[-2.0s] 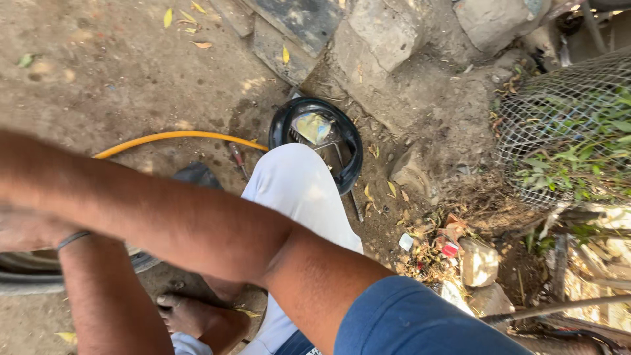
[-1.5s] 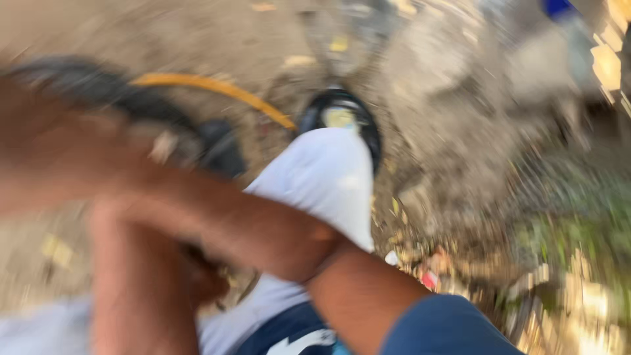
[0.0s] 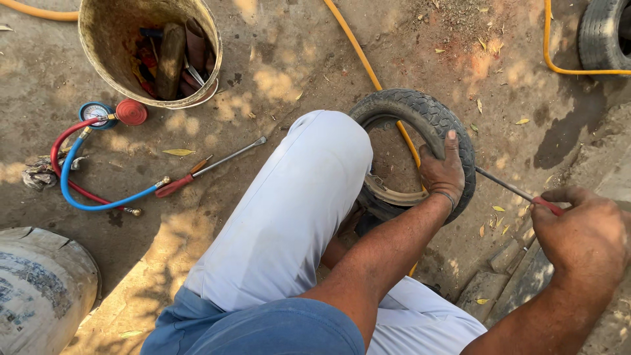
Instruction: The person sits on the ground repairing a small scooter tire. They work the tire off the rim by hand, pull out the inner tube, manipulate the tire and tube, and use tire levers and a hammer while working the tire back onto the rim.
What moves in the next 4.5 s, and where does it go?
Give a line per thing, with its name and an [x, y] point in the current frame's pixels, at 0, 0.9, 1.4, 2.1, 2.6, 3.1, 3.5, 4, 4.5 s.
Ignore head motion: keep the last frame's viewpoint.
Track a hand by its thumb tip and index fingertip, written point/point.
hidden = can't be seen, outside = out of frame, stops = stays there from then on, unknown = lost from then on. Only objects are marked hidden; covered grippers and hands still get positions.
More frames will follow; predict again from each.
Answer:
black scooter tire: [414, 148] [381, 154] [389, 163] [367, 153] [341, 154] [339, 146] [359, 148] [379, 163] [381, 192]
metal wheel rim: [399, 168] [368, 166] [377, 178] [389, 168] [361, 172] [361, 156] [356, 152] [377, 168] [386, 192]
long red-handled tire lever: [518, 191] [491, 217] [538, 218] [600, 219] [565, 208] [528, 220] stops
left hand: [457, 121]/[435, 137] [426, 151]/[435, 135] [453, 159]/[459, 151] [467, 162]/[450, 168] [465, 174]/[435, 159] [472, 195]/[440, 175] [483, 175]/[445, 175] [500, 185]/[472, 196] [467, 219]/[456, 211]
right hand: [534, 209]/[552, 198] [577, 168]/[562, 174] unknown

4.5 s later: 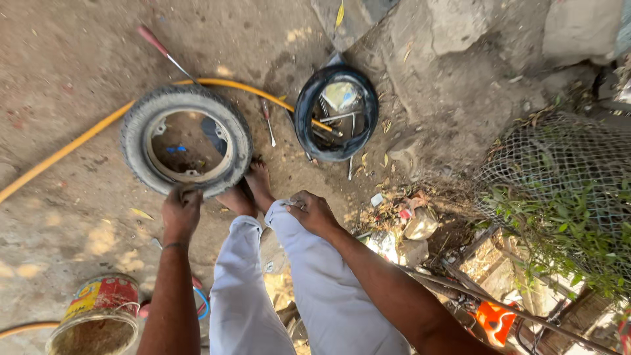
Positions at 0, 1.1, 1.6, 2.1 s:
metal-handled hammer: hidden hidden outside [251, 37]
left hand: [198, 186]/[194, 182] [361, 85]/[347, 83] [315, 119]/[308, 119] [233, 189]/[230, 189]
right hand: [285, 207]/[292, 198] outside outside [272, 39]/[280, 30]

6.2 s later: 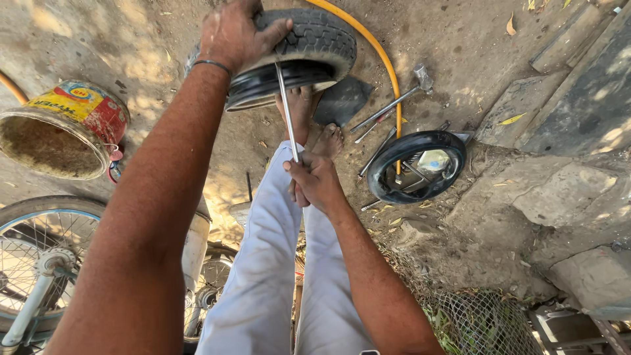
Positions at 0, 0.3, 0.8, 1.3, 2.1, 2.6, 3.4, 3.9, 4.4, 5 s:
black scooter tire: hidden [288, 121] [303, 143] [305, 123] [302, 105] [311, 138] [296, 123] [307, 121] [313, 116] [313, 114]
metal wheel rim: hidden [298, 140] [299, 142] [298, 124] [311, 104] [345, 124] [339, 103] stops
long red-handled tire lever: [289, 123] [307, 204] [335, 238] [369, 203] [334, 147] [314, 150] [274, 140] [302, 137] [315, 133] [313, 126]
metal-handled hammer: [392, 102] [392, 102] [392, 102] [392, 102] [392, 102] [392, 102] [386, 106] [495, 170] [422, 168] [388, 187]
right hand: [289, 164]/[292, 172] [306, 228]/[310, 239] [351, 260]/[338, 256] [374, 213]/[363, 210] [333, 153]/[311, 156] [291, 155]/[284, 141] [361, 102]/[366, 101] [488, 179]/[463, 178] [395, 202]/[372, 207] [358, 202]/[341, 212]

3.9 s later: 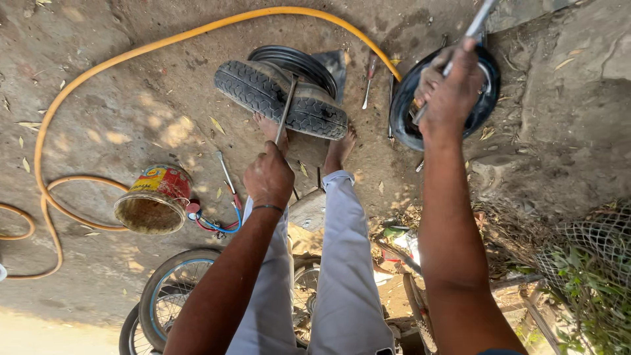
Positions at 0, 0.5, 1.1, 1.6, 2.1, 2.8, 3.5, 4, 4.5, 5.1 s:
black scooter tire: [281, 101] [286, 94] [284, 92] [283, 96] [281, 98] [269, 110] [277, 94] [278, 96] [259, 108] [261, 109]
long red-handled tire lever: [285, 116] [297, 108] [291, 104] [290, 105] [292, 109] [267, 128] [285, 98] [295, 99] [285, 108] [219, 165]
metal-handled hammer: [471, 35] [402, 82] [381, 119] [413, 132] outside [611, 131] outside [470, 90] [279, 80] [567, 94]
left hand: [278, 155]/[273, 152] [289, 138]/[283, 131] [286, 136]/[280, 132] [284, 139]/[275, 137] [286, 144]/[280, 139] [262, 164]/[255, 163] [278, 124]/[269, 106] [292, 127]/[287, 121] [283, 125]/[271, 110] [234, 186]/[229, 190]
right hand: [461, 47]/[439, 64] [393, 128]/[377, 145] [361, 147]/[351, 164] [401, 131]/[394, 125] outside/[551, 96] [567, 136]/[506, 133] [577, 158]/[532, 150] [447, 147]/[436, 158] [300, 97]/[322, 96] [529, 109]/[509, 123]

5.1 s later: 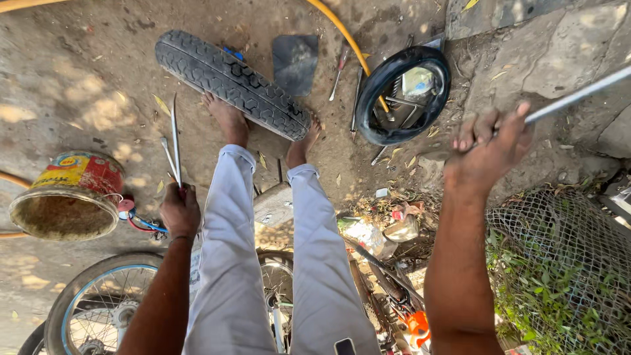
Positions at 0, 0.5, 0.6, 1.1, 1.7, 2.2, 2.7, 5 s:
long red-handled tire lever: [176, 153] [205, 93] [258, 105] [350, 150] [355, 148] [344, 134] [324, 74] [324, 74]
metal-handled hammer: [567, 101] [329, 65] [313, 61] [301, 79] stops
left hand: [193, 177]/[185, 182] [234, 155]/[229, 159] [264, 164]/[258, 165] [474, 334]/[455, 290] outside [335, 126]/[305, 149] [237, 110]/[245, 121] unknown
right hand: [516, 111]/[496, 123] [344, 93]/[340, 99] [338, 102]/[336, 104] [339, 140]/[340, 146] [342, 148]/[344, 149] [338, 145]/[339, 138] [306, 193]/[303, 189] [287, 216]/[288, 218]

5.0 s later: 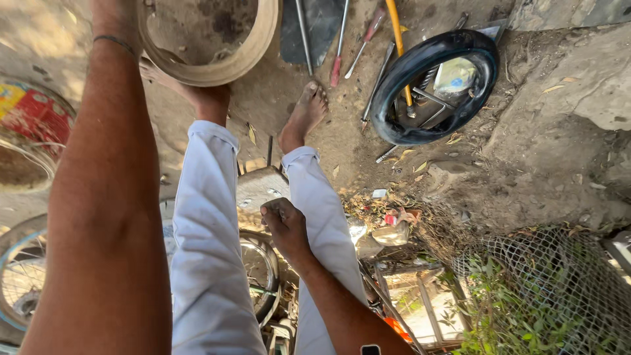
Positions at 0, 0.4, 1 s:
metal wheel rim: hidden [208, 30] [223, 15]
right hand: [262, 211]/[263, 214] [261, 206]/[264, 209] [249, 208]/[249, 211]

